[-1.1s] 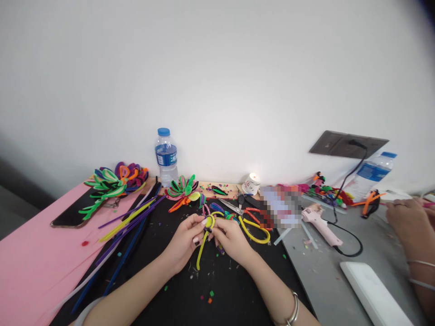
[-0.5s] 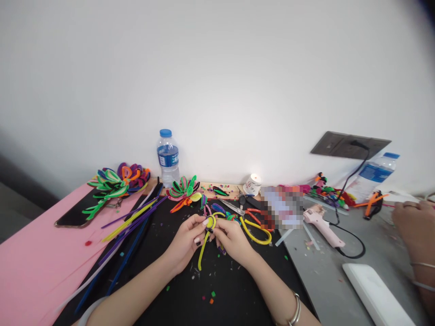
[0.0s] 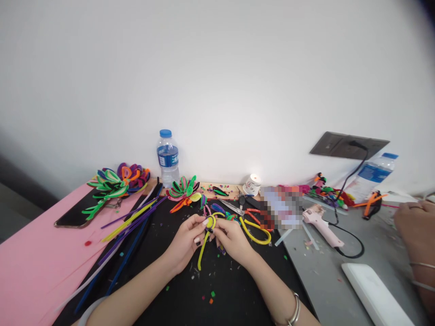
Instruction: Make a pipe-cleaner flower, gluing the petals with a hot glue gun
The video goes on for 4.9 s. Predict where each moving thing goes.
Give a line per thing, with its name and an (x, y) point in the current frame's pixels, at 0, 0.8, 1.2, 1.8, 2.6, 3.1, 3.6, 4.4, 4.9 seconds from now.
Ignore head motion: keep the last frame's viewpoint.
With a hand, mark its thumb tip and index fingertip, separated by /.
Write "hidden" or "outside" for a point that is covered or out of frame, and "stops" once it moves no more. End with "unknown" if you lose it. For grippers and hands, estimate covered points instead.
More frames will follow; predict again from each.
left hand: (208, 222)/(205, 224) (208, 221)/(205, 223) (207, 222)/(205, 224) (207, 221)/(203, 222) (202, 218)/(198, 213) (202, 219)/(197, 213) (203, 218)/(194, 208) (202, 217)/(200, 211) (204, 218)/(203, 212)
right hand: (215, 230)/(213, 240) (214, 229)/(212, 239) (215, 229)/(213, 240) (214, 229)/(214, 240) (214, 231)/(209, 211) (214, 232)/(206, 212) (214, 230)/(207, 212) (218, 224)/(211, 215) (222, 218)/(214, 216)

